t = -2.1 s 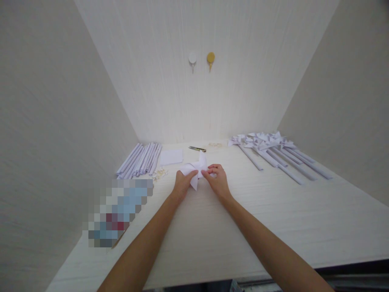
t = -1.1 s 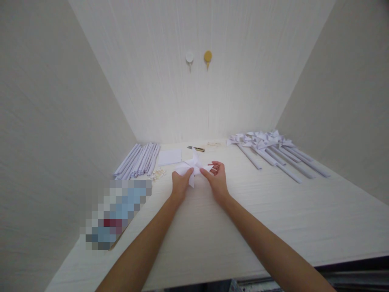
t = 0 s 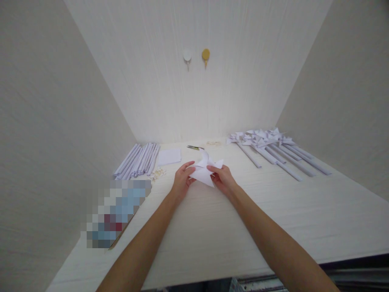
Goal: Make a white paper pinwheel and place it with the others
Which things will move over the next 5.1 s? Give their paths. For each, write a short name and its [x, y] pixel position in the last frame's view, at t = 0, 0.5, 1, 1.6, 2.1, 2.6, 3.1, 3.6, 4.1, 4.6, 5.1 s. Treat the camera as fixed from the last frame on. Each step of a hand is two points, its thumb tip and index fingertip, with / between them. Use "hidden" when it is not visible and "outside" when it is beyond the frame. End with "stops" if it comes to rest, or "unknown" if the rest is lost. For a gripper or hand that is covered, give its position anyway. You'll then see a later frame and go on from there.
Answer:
white paper pinwheel: [204, 170] [203, 181] [196, 171] [195, 167] [197, 167] [198, 167] [198, 167] [198, 167] [199, 167] [198, 168] [200, 171]
left hand: [197, 168]/[195, 162] [203, 179]/[201, 180] [192, 168]/[190, 172] [195, 170]/[195, 171] [197, 170]/[197, 172] [198, 171]/[198, 172] [198, 171]/[198, 173] [198, 171]/[198, 173] [198, 171]/[198, 174] [197, 171]/[197, 174] [199, 173]/[196, 179]
right hand: [206, 167]/[209, 165] [202, 179]/[203, 175] [207, 171]/[209, 166] [198, 172]/[198, 173] [199, 171]/[200, 175] [199, 171]/[200, 175] [199, 171]/[201, 175] [199, 171]/[201, 175] [199, 171]/[200, 175] [202, 169]/[211, 164] [201, 172]/[211, 164]

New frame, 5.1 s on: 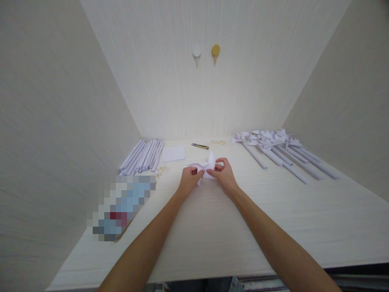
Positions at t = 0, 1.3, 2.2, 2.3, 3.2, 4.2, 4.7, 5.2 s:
white paper pinwheel: [205, 169] [204, 167] [206, 167] [204, 167] [197, 200] stops
left hand: [205, 171]/[201, 177] [203, 172]/[203, 176] [202, 171]/[199, 176] [201, 170]/[199, 174] [196, 196]/[200, 192] stops
right hand: [207, 170]/[217, 162] [210, 174]/[195, 167] [220, 171]/[214, 155] [226, 168]/[224, 152] [178, 174]/[179, 174] [174, 167]/[170, 168] [174, 163]/[170, 166] [176, 162]/[169, 164]

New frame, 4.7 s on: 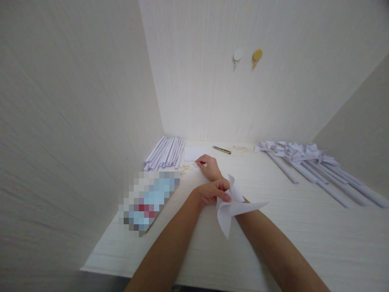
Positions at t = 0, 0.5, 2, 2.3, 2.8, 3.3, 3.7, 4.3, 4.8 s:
white paper pinwheel: [232, 207] [231, 206] [224, 165] [226, 164] [230, 166] stops
thin wooden toothpick: [194, 163] [196, 163] [244, 171] [235, 171] stops
left hand: [231, 203]/[234, 200] [231, 202]/[234, 199] [221, 166]/[214, 174] [224, 168]/[220, 175] [228, 170]/[226, 177] [228, 172]/[228, 177] stops
right hand: [198, 164]/[194, 165] [200, 163]/[193, 164] [253, 166]/[251, 165] [238, 172]/[235, 175] [237, 172]/[235, 178] [237, 173]/[238, 179] stops

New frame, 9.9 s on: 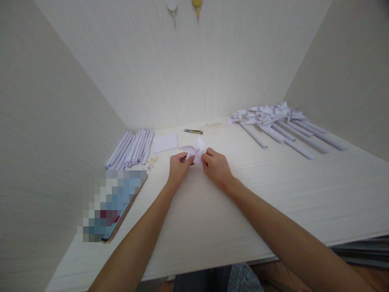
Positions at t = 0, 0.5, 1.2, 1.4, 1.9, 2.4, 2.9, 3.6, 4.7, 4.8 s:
white paper pinwheel: [196, 152] [196, 152] [196, 151] [196, 151] [196, 151] [194, 151] [184, 150] [183, 149] [187, 151] [187, 151]
left hand: [195, 157]/[195, 159] [195, 155]/[194, 159] [193, 157]/[194, 161] [193, 156]/[194, 159] [193, 156]/[194, 160] [192, 156]/[194, 159] [184, 153]/[187, 160] [182, 154]/[185, 159] [186, 155]/[189, 158] [186, 155]/[189, 158]
right hand: [203, 158]/[202, 164] [204, 159]/[201, 164] [204, 158]/[202, 164] [204, 158]/[202, 164] [203, 158]/[202, 163] [203, 158]/[202, 164] [197, 163]/[196, 168] [193, 167]/[190, 156] [195, 163]/[192, 158] [195, 163]/[193, 158]

